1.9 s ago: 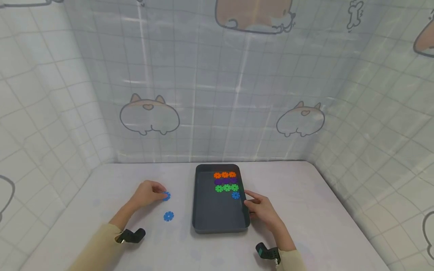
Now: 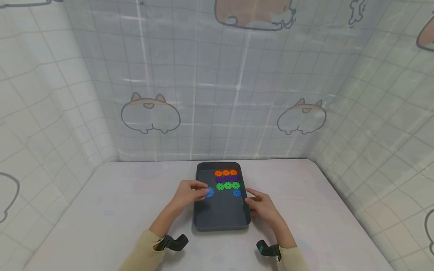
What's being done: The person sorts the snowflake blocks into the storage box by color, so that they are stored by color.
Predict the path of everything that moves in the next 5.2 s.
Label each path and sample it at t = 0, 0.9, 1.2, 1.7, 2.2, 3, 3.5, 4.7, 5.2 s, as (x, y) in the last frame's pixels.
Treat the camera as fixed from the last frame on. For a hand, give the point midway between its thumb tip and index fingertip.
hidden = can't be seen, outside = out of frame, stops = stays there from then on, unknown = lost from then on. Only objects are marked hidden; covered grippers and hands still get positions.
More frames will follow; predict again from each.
blue snowflake block: (210, 192) (226, 183) (228, 185) (229, 189) stops
left hand: (202, 191) (219, 182) (221, 183) (222, 188) (222, 190) (222, 190) (222, 191) (220, 185) (195, 177)

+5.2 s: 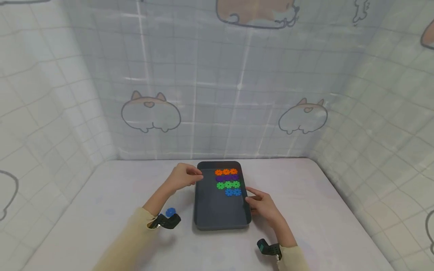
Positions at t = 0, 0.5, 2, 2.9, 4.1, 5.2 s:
blue snowflake block: (170, 213) (170, 213) (171, 210) (187, 202) (219, 187) (224, 187)
left hand: (196, 178) (167, 194) (164, 212) (179, 201) (211, 187) (216, 186)

